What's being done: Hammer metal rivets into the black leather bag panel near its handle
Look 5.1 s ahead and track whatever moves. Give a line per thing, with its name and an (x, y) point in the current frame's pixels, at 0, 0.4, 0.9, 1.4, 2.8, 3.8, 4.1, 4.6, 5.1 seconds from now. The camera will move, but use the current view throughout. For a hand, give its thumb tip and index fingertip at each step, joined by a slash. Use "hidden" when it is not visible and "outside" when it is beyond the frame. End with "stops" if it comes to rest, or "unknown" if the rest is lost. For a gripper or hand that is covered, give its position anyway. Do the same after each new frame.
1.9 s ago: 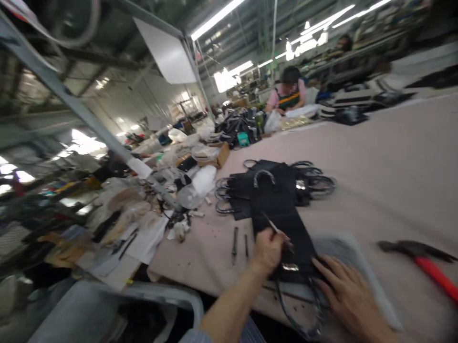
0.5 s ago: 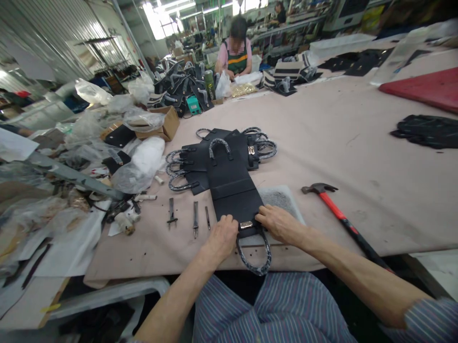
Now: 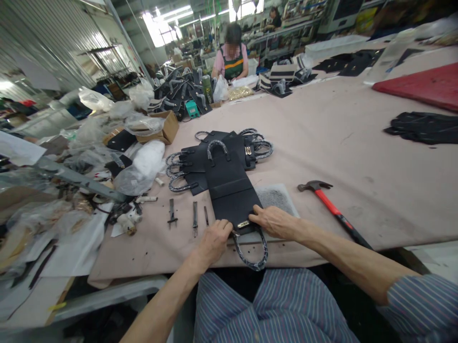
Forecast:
flat steel slot punch: (195, 217) (195, 217) (195, 217) (195, 217) (195, 217) (218, 211) (220, 220) (225, 223) (225, 222)
left hand: (224, 232)/(231, 233) (225, 235)/(232, 236) (222, 233)/(232, 230) (219, 233)/(229, 226) (179, 214)/(175, 218) (228, 214)/(226, 213) (231, 222)/(228, 219) stops

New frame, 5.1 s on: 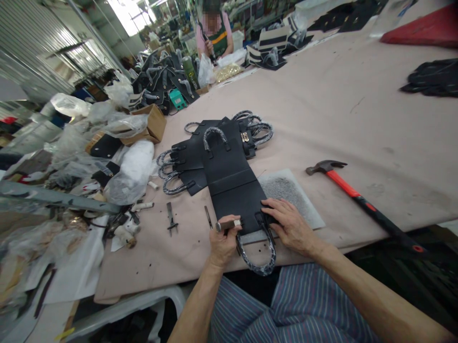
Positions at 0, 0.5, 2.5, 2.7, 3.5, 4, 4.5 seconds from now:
red and black claw hammer: (358, 197) (358, 197) hidden (302, 230) (336, 199) (344, 199) (344, 199)
flat steel slot punch: (228, 225) (228, 225) (238, 214) (239, 218) (238, 218) (234, 221) (230, 222)
left hand: (238, 225)/(235, 221) (238, 224)/(236, 220) (241, 223)/(244, 223) (241, 223)/(243, 223) (242, 223)/(243, 215) (240, 224)/(242, 220) (239, 223)/(240, 220)

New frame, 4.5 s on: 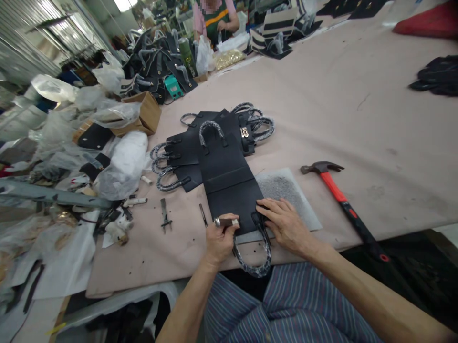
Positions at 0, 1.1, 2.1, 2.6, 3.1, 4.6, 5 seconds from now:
red and black claw hammer: (341, 200) (341, 200) (341, 202) (350, 206) (319, 243) (358, 210) (358, 210)
flat steel slot punch: (226, 222) (229, 223) (236, 213) (239, 213) (241, 215) (178, 216) (178, 225)
left hand: (235, 224)/(237, 220) (239, 223)/(239, 219) (240, 223)/(245, 220) (242, 223)/(246, 220) (244, 223)/(247, 220) (184, 223)/(183, 226) (208, 216)/(204, 221)
right hand: (271, 220)/(256, 211) (271, 219)/(256, 210) (337, 206)/(346, 206) (331, 220)/(334, 224) (341, 243)/(347, 240) (261, 223)/(253, 214) (261, 223)/(253, 213)

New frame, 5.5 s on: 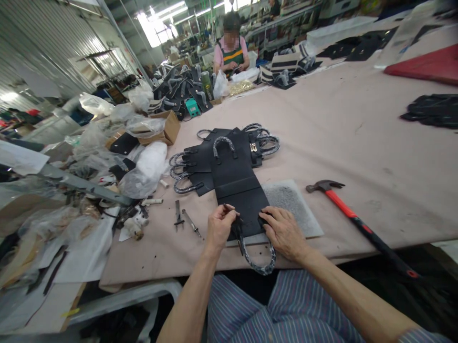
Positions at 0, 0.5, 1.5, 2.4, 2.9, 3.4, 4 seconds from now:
red and black claw hammer: (352, 217) (352, 217) (358, 217) (293, 224) (299, 227) (324, 223) (351, 218)
thin dark hole punch: (230, 210) (238, 215) (246, 217) (248, 221) (250, 219) (249, 220) (208, 205)
left hand: (233, 212)/(233, 211) (241, 216)/(243, 217) (247, 220)/(251, 221) (248, 222)/(252, 225) (250, 223)/(253, 227) (249, 223)/(253, 224) (214, 201)/(213, 208)
right hand: (266, 224)/(259, 216) (267, 224)/(259, 215) (313, 207)/(312, 199) (286, 222)/(297, 228) (288, 230)/(302, 236) unknown

